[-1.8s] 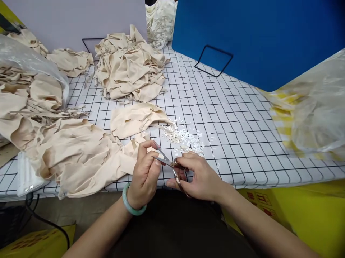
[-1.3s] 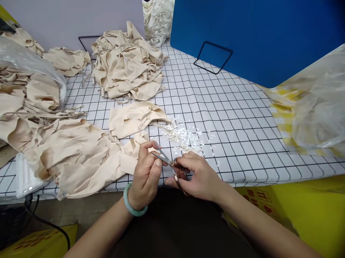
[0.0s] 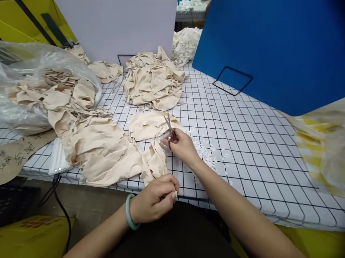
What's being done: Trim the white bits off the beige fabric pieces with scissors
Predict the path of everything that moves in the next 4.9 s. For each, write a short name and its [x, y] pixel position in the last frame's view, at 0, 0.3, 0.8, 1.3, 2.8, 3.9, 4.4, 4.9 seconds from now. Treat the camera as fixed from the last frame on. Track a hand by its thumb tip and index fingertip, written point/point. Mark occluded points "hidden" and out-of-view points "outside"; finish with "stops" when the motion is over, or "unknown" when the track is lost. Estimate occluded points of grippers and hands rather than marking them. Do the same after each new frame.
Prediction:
metal scissors: [171, 130] [164, 124] [208, 127] [171, 148] [181, 175] [200, 172] [248, 159] [187, 45]
beige fabric piece: [154, 162] [147, 160] [130, 153] [131, 159] [153, 151] [160, 161] [161, 216] [152, 54]
left hand: [177, 192]/[173, 205] [150, 180]/[146, 194] [156, 160]/[167, 170] [159, 172]/[167, 170] [169, 166]/[175, 178] [174, 188]/[170, 195] [145, 177]/[151, 179] [142, 61]/[137, 51]
right hand: [162, 141]/[171, 141] [157, 132]/[162, 129] [169, 148]/[182, 143] [157, 159]/[166, 153] [169, 188]/[190, 191] [180, 185]/[187, 170] [182, 185]/[195, 177] [169, 63]/[178, 62]

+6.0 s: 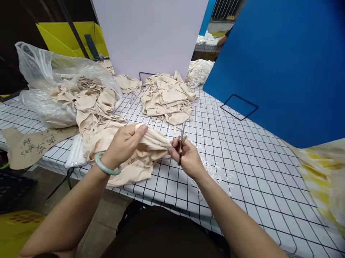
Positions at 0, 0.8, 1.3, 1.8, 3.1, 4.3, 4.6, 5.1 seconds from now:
metal scissors: [181, 142] [183, 139] [178, 146] [180, 174] [187, 180] [164, 150] [185, 125] [183, 126]
beige fabric piece: [154, 141] [167, 150] [161, 155] [166, 163] [159, 157] [147, 163] [151, 136] [162, 137]
left hand: [154, 129]/[149, 142] [160, 146]/[160, 156] [159, 153]/[165, 161] [163, 158]/[168, 170] [177, 172]/[182, 184] [122, 145]/[117, 162] [139, 102]/[135, 110] [160, 147]/[156, 146]
right hand: [164, 151]/[172, 148] [167, 142]/[172, 134] [161, 153]/[169, 152] [164, 182]/[171, 176] [174, 187]/[193, 196] [164, 159]/[163, 155] [172, 133]/[177, 130] [173, 128]/[177, 127]

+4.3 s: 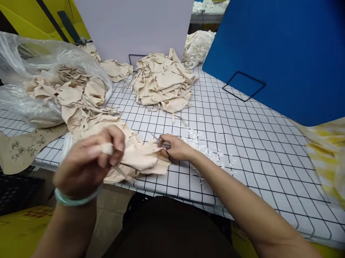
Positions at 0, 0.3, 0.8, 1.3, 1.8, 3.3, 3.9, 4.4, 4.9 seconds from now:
metal scissors: [162, 143] [184, 112] [182, 115] [168, 133] [174, 140] [190, 175] [229, 176] [185, 138] [186, 98]
beige fabric piece: [146, 157] [149, 127] [161, 127] [152, 132] [156, 149] [153, 157] [157, 153] [165, 159] [164, 79]
left hand: [102, 146]/[102, 167] [128, 90]/[124, 100] [158, 139]/[153, 139] [161, 149]/[157, 151] [156, 163]/[164, 170] [180, 169]/[189, 179] [184, 173]/[181, 183] [159, 152]/[168, 148] [192, 101]/[192, 95]
right hand: [163, 152]/[162, 148] [170, 124]/[175, 119] [170, 118]/[175, 116] [159, 142]/[161, 139] [154, 152]/[161, 150] [177, 185]/[197, 189] [208, 178]/[218, 177] [168, 145]/[175, 142] [182, 109]/[182, 109]

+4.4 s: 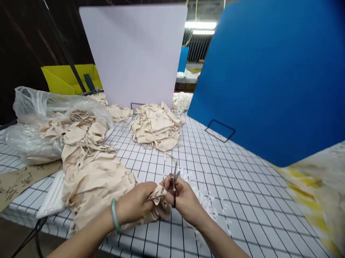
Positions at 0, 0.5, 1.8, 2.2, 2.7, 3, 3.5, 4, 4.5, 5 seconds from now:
metal scissors: [174, 182] [174, 143] [148, 171] [181, 194] [147, 210] [160, 199] [151, 200] [164, 177] [162, 178] [184, 213]
beige fabric piece: [158, 202] [158, 123] [158, 123] [158, 123] hidden hidden hidden hidden hidden hidden
beige fabric piece: [100, 193] [100, 193] [133, 177] [155, 204] [138, 209] [145, 212] [144, 220] [152, 211] [156, 214] [136, 212]
left hand: [151, 196]/[160, 191] [178, 147]/[179, 141] [125, 160]/[126, 161] [131, 205]/[136, 202] [118, 202]/[121, 204] [116, 220]/[116, 210] [137, 210]/[140, 217] [139, 214]/[141, 224] [152, 205]/[155, 218] [167, 205]/[173, 220]
right hand: [159, 188]/[166, 186] [172, 153]/[172, 152] [140, 183]/[146, 180] [165, 203]/[174, 198] [150, 216]/[152, 208] [161, 206]/[161, 201] [146, 210]/[151, 201] [148, 191]/[157, 184] [148, 198]/[156, 185] [171, 226]/[182, 219]

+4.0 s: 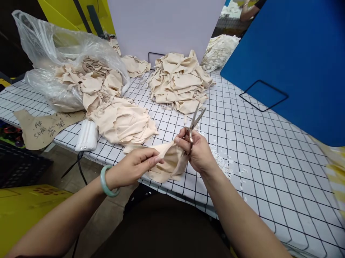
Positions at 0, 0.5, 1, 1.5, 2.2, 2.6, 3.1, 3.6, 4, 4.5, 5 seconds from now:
metal scissors: [190, 130] [188, 131] [204, 165] [201, 174] [200, 176] [208, 180] [231, 166] [172, 166] [177, 127] [187, 152] [192, 170]
beige fabric piece: [168, 161] [181, 161] [175, 155] [180, 153] [176, 155] [180, 157] [167, 159] [159, 163] [172, 164] [175, 172] [184, 175]
left hand: [162, 158]/[162, 166] [179, 151]/[180, 162] [192, 154]/[195, 167] [197, 165]/[200, 177] [198, 167]/[204, 180] [209, 170]/[210, 184] [206, 185]/[198, 184] [153, 150]/[151, 154] [160, 158]/[164, 168] [170, 149]/[178, 159] [183, 161]/[190, 169]
right hand: [172, 141]/[180, 137] [172, 146]/[178, 138] [191, 172]/[201, 169] [190, 185]/[208, 191] [190, 184]/[209, 195] [199, 184]/[216, 197] [217, 171]/[234, 176] [171, 167]/[172, 160] [163, 140]/[168, 134] [174, 160]/[182, 158] [181, 180]/[199, 185]

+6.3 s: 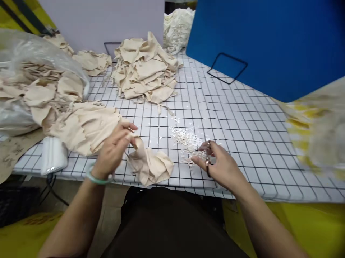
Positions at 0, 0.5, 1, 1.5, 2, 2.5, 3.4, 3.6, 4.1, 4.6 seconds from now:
metal scissors: [208, 155] [167, 155] [157, 45] [122, 113] [158, 145] [192, 174] [149, 145] [156, 136] [159, 138] [170, 133]
beige fabric piece: [150, 164] [144, 163] [142, 60] [139, 70] stops
beige fabric piece: [89, 128] [89, 128] [89, 128] [89, 128] [123, 147] [154, 171] [147, 169] [151, 167] [154, 165] [158, 161]
left hand: [135, 136]/[138, 147] [118, 158]/[121, 151] [133, 59]/[133, 41] [122, 138]/[125, 136] [96, 147]/[102, 141] [111, 159]/[123, 149] [126, 164]/[126, 169] [125, 159]/[131, 155] [140, 158]/[137, 159] [143, 172]/[142, 173]
right hand: [189, 156]/[199, 152] [159, 165]/[160, 160] [150, 64]/[156, 56] [118, 123]/[122, 118] [150, 152]/[154, 148] [189, 180]/[194, 183] [141, 151]/[144, 147] [147, 145]/[149, 140] [150, 146]/[149, 141] [159, 139]/[161, 134]

